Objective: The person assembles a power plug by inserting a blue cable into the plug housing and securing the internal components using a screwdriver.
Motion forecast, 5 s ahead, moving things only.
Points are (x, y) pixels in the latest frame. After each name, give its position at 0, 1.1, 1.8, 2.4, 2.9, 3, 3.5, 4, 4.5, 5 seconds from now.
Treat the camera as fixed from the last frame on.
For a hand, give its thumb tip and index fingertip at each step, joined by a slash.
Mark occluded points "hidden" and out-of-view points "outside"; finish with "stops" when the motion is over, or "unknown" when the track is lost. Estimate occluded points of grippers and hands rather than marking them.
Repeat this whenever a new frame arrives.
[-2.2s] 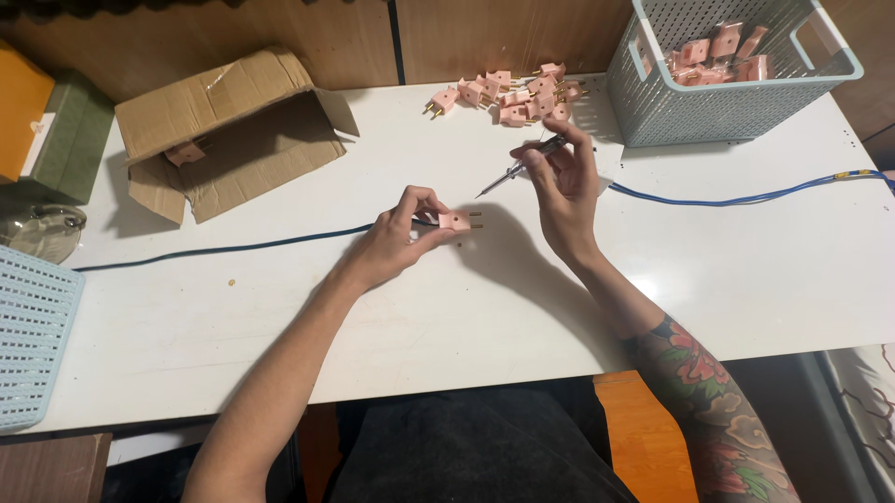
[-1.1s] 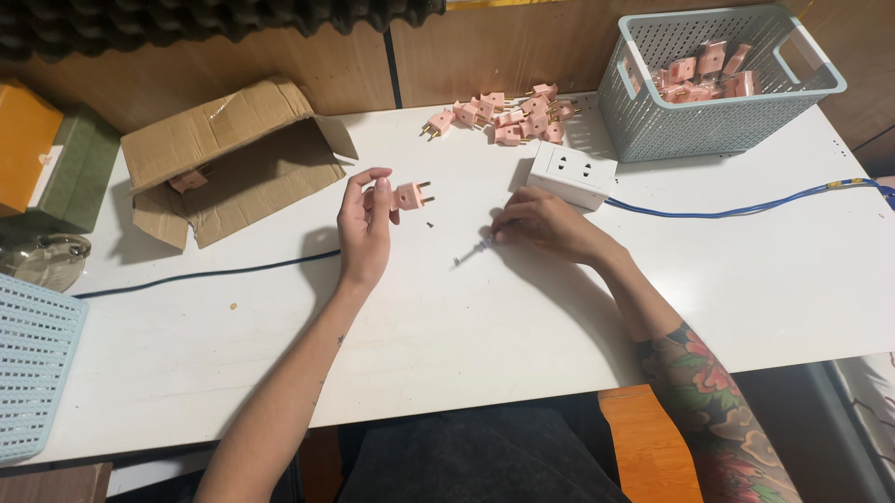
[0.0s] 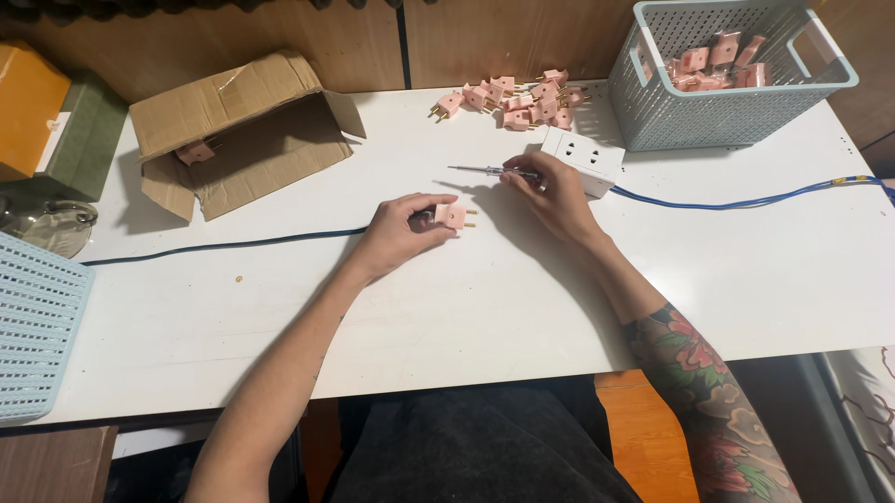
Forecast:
clear-handled tester screwdriver: (494, 170) (537, 161) (481, 189) (475, 201) (477, 204) (477, 205) stops
pink plug housing base: (449, 219) (458, 228) (456, 237) stops
pink plug cover: (449, 214) (479, 202) (466, 206) stops
brass plug pin: (470, 212) (474, 219) (475, 230) stops
brass plug pin: (470, 225) (472, 230) (474, 243) stops
left hand: (454, 239)/(454, 201) (480, 200)/(477, 191) (472, 248)/(456, 232) (475, 251)/(461, 233) (476, 251)/(462, 233) (475, 253)/(462, 233) stops
right hand: (506, 178)/(507, 167) (535, 151)/(537, 134) (482, 184)/(484, 138) (482, 198)/(476, 155) (484, 202)/(476, 163) (483, 204)/(475, 165) (479, 208)/(472, 173) (477, 213)/(472, 177) (466, 214)/(459, 190) (487, 198)/(465, 177)

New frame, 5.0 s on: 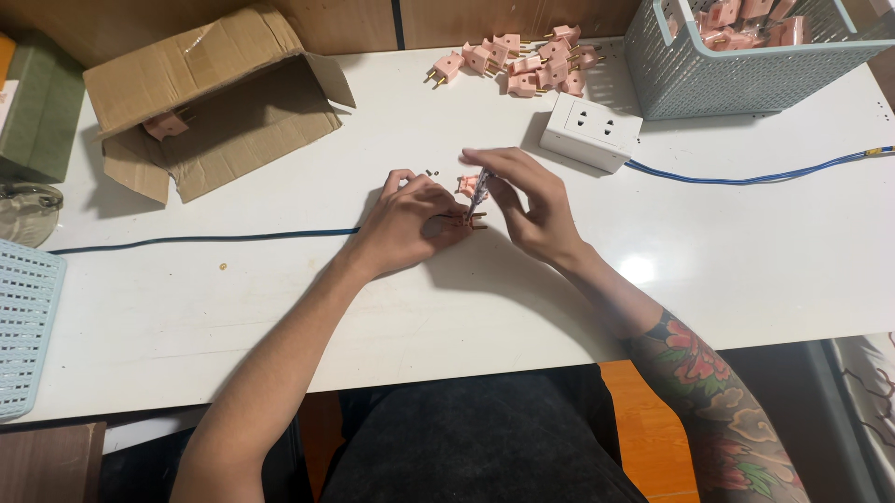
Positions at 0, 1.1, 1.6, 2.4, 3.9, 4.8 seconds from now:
clear-handled tester screwdriver: (478, 193) (476, 194) (481, 190) (514, 160) (480, 186) (482, 186)
left hand: (474, 235)/(461, 221) (469, 231)/(454, 214) (469, 236)/(453, 212) (444, 194)/(438, 175) (469, 237)/(460, 214) (469, 235)/(462, 213)
right hand: (491, 177)/(467, 154) (479, 188)/(470, 155) (480, 190)/(471, 149) (535, 149)/(540, 110) (486, 180)/(477, 148) (490, 178)/(479, 144)

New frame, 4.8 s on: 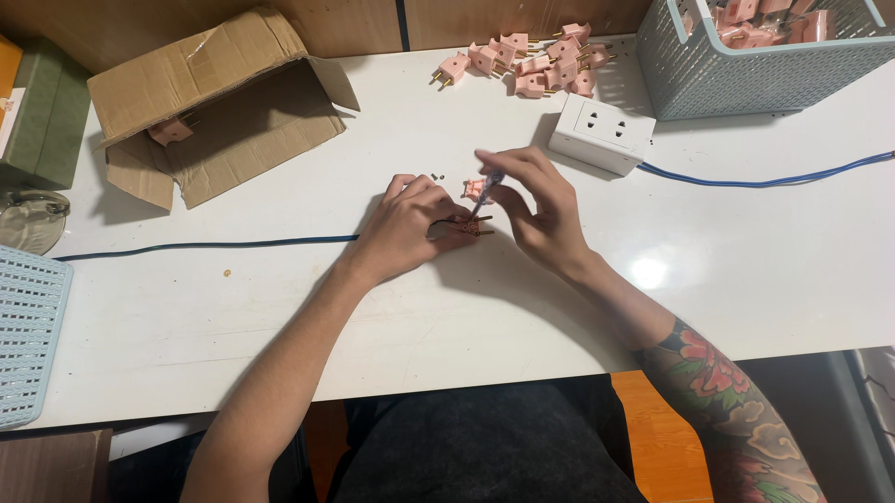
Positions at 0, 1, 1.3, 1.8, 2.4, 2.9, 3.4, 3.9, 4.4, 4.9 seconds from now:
right hand: (494, 186)/(483, 151) (490, 189)/(477, 156) (488, 191)/(479, 159) (494, 185)/(478, 145) (483, 197)/(478, 159) (481, 206)/(468, 174) (477, 211)/(463, 179) (475, 215)/(465, 183) (479, 207)/(467, 178) (487, 200)/(478, 173)

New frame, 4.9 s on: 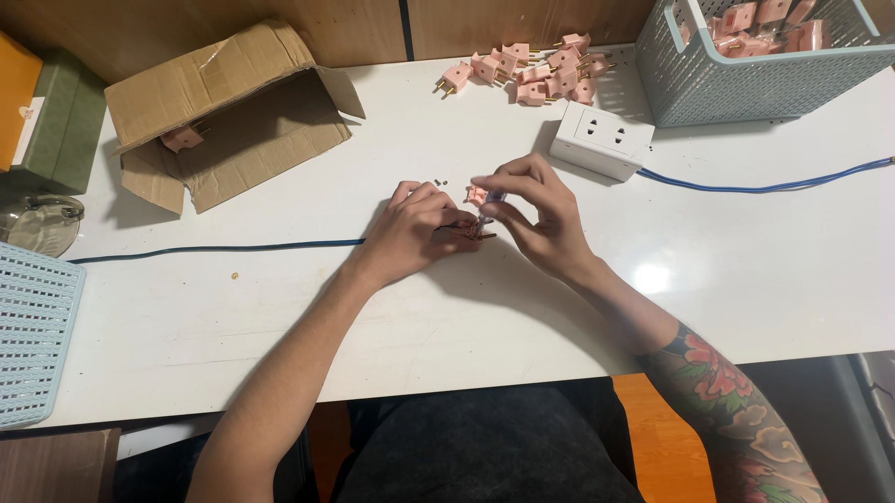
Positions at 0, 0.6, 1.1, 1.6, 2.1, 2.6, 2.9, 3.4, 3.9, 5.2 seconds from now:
clear-handled tester screwdriver: (488, 208) (485, 210) (490, 209) (486, 206) (517, 164) (514, 151) (507, 158) stops
left hand: (476, 249)/(471, 223) (475, 249)/(471, 223) (473, 251)/(469, 224) (475, 246)/(476, 186) (477, 253)/(466, 174) outside/(592, 502) outside outside (460, 214)/(476, 194) (460, 218)/(467, 206)
right hand: (490, 204)/(481, 176) (483, 210)/(471, 181) (487, 208)/(476, 178) (491, 204)/(477, 167) (532, 159)/(532, 131) (536, 166)/(532, 148) (529, 178)/(519, 157) (530, 174)/(531, 155) (493, 218)/(491, 199) (473, 247)/(476, 220)

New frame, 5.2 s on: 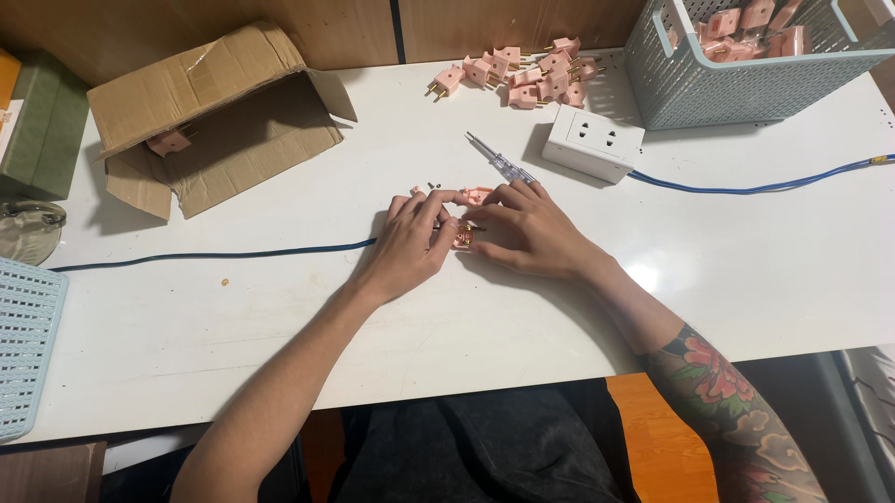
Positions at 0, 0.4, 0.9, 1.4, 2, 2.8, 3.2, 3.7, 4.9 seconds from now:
blue cable with stripped end: (252, 253) (250, 254) (249, 254) (249, 254) (250, 253) (252, 252) (250, 249) (257, 226) (266, 219)
left hand: (457, 221)/(462, 208) (454, 217)/(460, 204) (449, 210)/(455, 195) (450, 209)/(455, 192) (451, 209)/(455, 193) (454, 211)/(460, 195) (424, 181)/(428, 160) (417, 150)/(432, 134) (452, 201)/(461, 192)
right hand: (470, 250)/(471, 223) (481, 235)/(480, 226) (483, 239)/(485, 230) (463, 244)/(468, 223) (471, 236)/(481, 224) (465, 220)/(470, 212) (485, 192)/(488, 187) (497, 191)/(498, 185) (491, 228)/(486, 218)

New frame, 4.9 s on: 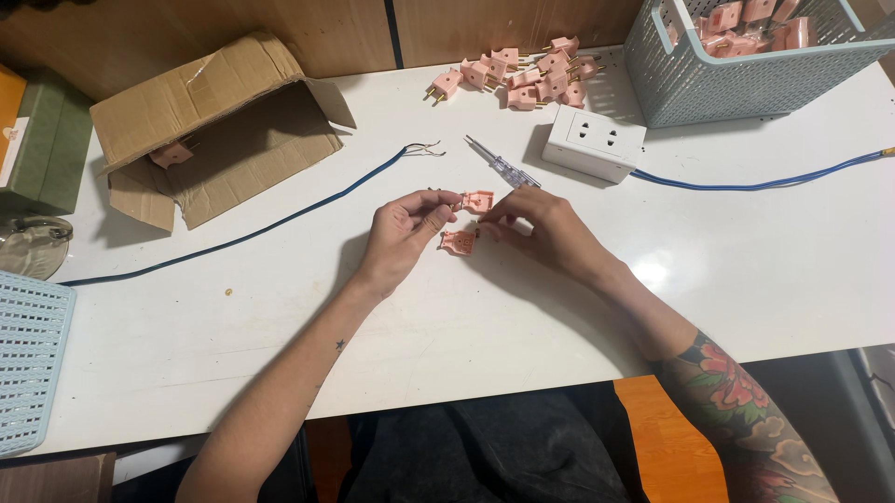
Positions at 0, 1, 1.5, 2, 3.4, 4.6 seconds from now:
brass plug pin: (485, 225) (471, 218) (469, 231) stops
left hand: (450, 206)/(459, 197) (464, 225)/(473, 207) (465, 235)/(471, 229) (468, 249)/(470, 227) (466, 259)/(463, 230) (468, 260)/(465, 234)

